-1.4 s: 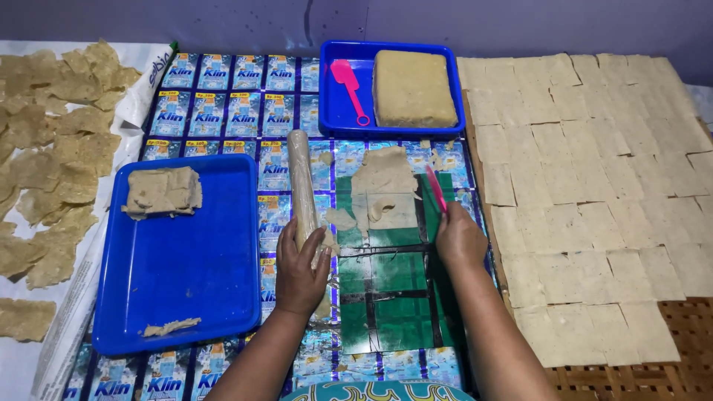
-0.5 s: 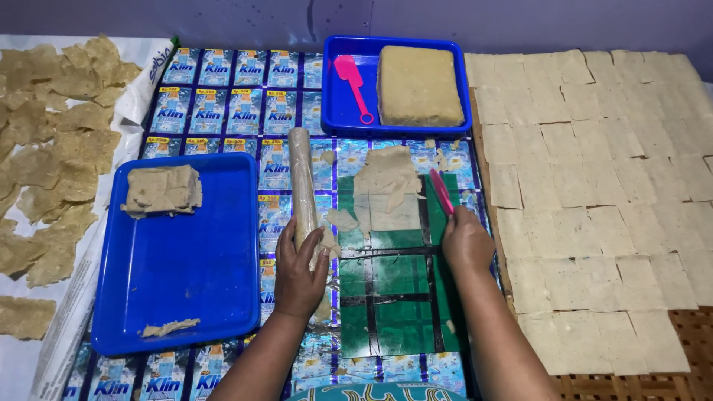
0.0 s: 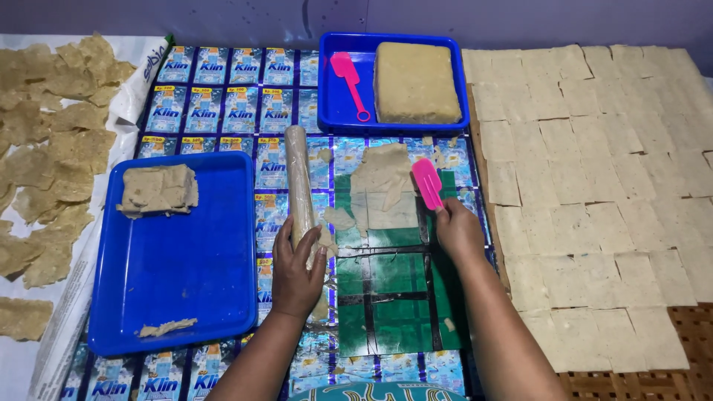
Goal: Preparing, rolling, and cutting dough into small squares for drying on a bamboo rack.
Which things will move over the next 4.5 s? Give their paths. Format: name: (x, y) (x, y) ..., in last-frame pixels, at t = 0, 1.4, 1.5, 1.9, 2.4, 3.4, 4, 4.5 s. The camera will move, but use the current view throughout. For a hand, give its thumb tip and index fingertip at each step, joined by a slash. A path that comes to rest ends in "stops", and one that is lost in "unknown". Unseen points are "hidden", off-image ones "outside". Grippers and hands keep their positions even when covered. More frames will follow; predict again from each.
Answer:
pink plastic spatula: (437, 204) (453, 227) (447, 234) (435, 240) (437, 235) (422, 232) (429, 240) (429, 240)
cut dough square: (392, 211) (392, 211) (392, 211) (392, 211) (392, 211) (366, 201) (434, 267) (605, 342)
left hand: (322, 248)/(321, 228) (320, 250)/(318, 229) (318, 249)/(316, 231) (361, 239)/(363, 218) (362, 206)/(373, 200) (316, 167)/(363, 186) (385, 216)/(412, 241) (493, 331)/(496, 300)
right hand: (440, 211)/(440, 212) (456, 235)/(457, 237) (447, 239)/(449, 244) (433, 245)/(434, 251) (427, 242)/(428, 253) (419, 242)/(417, 243) (478, 257)/(458, 257) (669, 347)/(652, 339)

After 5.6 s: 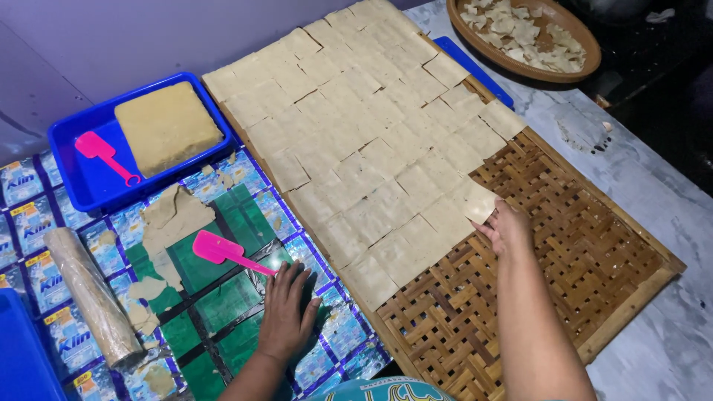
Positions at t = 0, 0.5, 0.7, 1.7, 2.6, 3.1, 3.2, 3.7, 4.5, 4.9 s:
pink plastic spatula: (236, 256) (236, 256) (236, 256) (256, 233) (218, 266) (220, 231) (232, 227) (222, 231) (233, 287) (233, 287)
left hand: (320, 299)/(309, 271) (300, 295)/(294, 266) (274, 303)/(263, 274) (190, 318)/(161, 304) (184, 314)/(155, 303) (184, 316)/(157, 301) (183, 319)/(156, 303) (129, 283)/(94, 270) (165, 202)/(167, 194) (176, 229)/(164, 208)
right hand: (501, 202)/(495, 203) (492, 235)/(487, 228) (376, 260)/(371, 250) (262, 241)/(257, 233) (230, 266)/(221, 265) (221, 239)/(223, 238) (238, 237)/(231, 229) (232, 245)/(222, 226) (178, 193)/(174, 184) (200, 220)/(197, 211)

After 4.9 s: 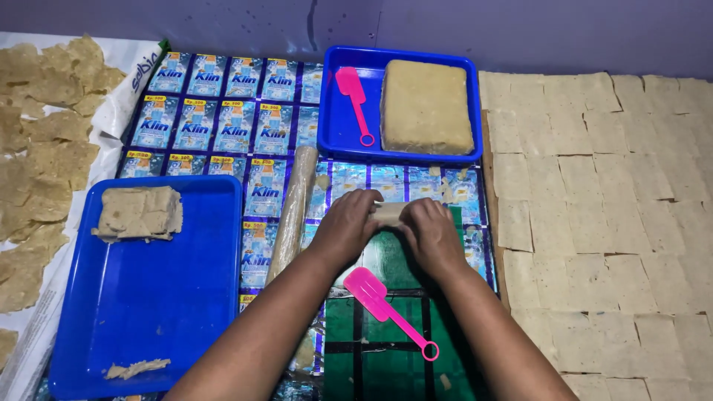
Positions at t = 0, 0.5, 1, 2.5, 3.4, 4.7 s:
plastic-wrapped rolling pin: (291, 215) (291, 215) (296, 220) (390, 215) (389, 217) (381, 240)
left hand: (377, 226)/(380, 200) (378, 222)/(384, 200) (304, 246)/(287, 215) (361, 184)/(351, 197) (355, 179)/(344, 196) (352, 220)/(348, 193)
right hand: (399, 227)/(402, 218) (403, 223)/(407, 222) (428, 219)/(420, 210) (432, 188)/(434, 205) (428, 183)/(438, 200) (405, 218)/(421, 189)

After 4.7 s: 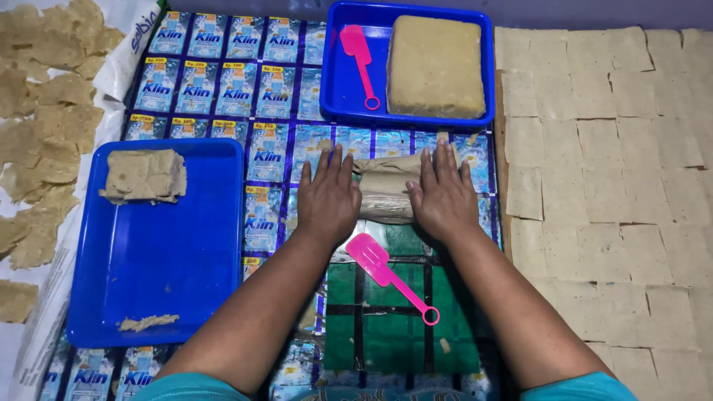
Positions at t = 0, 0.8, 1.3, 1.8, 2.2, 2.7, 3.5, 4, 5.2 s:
pink plastic spatula: (391, 276) (388, 296) (370, 320) (362, 322) stops
plastic-wrapped rolling pin: (385, 207) (370, 215) (372, 207) (384, 221) (377, 242) (378, 247) (384, 203) (376, 238) (374, 221)
left hand: (353, 185)/(349, 158) (387, 283)/(392, 251) (378, 336)/(370, 311) (355, 185)/(341, 151) (349, 229)/(337, 198) (348, 234)/(339, 202) (349, 152)/(335, 121) (342, 253)/(342, 220) (339, 233)/(334, 202)
right hand: (409, 183)/(426, 153) (405, 195)/(424, 165) (405, 185)/(412, 153) (410, 181)/(422, 149) (407, 226)/(424, 193) (414, 232)/(428, 197) (415, 156)/(426, 120) (410, 241)/(425, 204) (404, 232)/(420, 196)

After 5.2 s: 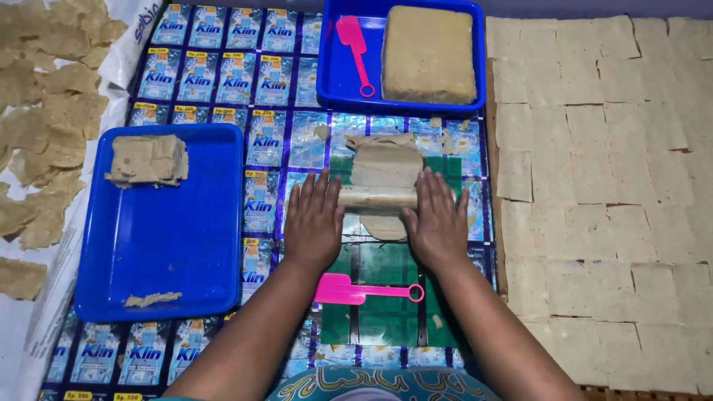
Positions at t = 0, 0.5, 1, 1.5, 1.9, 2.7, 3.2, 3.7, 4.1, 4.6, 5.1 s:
pink plastic spatula: (365, 291) (365, 291) (365, 291) (348, 298) (395, 255) (477, 179) (471, 176) (452, 171) (435, 170) (412, 167) (419, 169)
plastic-wrapped rolling pin: (377, 198) (378, 197) (370, 223) (329, 201) (278, 180) (283, 176) (283, 178) (282, 178) stops
left hand: (342, 209)/(339, 179) (343, 170)/(341, 140) (341, 220)/(332, 188) (310, 242)/(292, 215) (292, 231)/(275, 200) (295, 232)/(283, 202) stops
right hand: (404, 210)/(420, 175) (405, 165)/(413, 142) (401, 219)/(414, 188) (341, 314)/(334, 289) (380, 262)/(381, 253) (461, 179)/(461, 165) (444, 176)/(447, 175) (427, 172)/(429, 174) (410, 175)/(415, 174) (385, 174)/(391, 174) (393, 175)/(399, 170)

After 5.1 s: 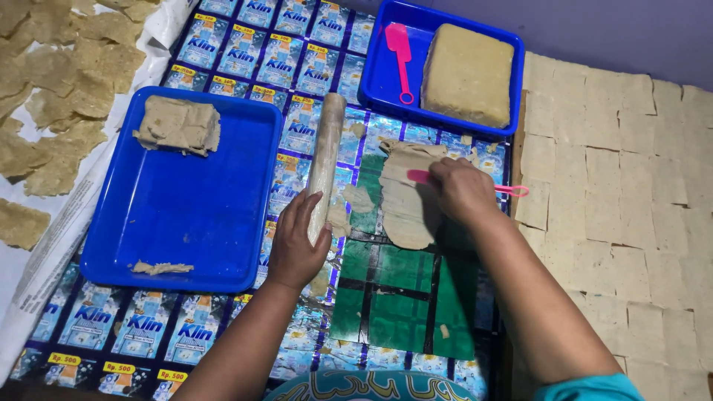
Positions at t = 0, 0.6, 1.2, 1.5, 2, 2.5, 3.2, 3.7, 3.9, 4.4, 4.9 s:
pink plastic spatula: (459, 183) (489, 235) (457, 228) (430, 224) (455, 277) (441, 274) (447, 227) (393, 260) (391, 258) (391, 238) (425, 216)
right hand: (430, 185)/(436, 181) (463, 231)/(467, 236) (429, 228)/(436, 233) (401, 226)/(402, 227) (449, 256)/(457, 266) (436, 250)/(445, 257) (445, 207)/(453, 214) (392, 243)/(400, 243) (388, 238)/(396, 240) (389, 221)/(399, 222) (415, 221)/(423, 192)

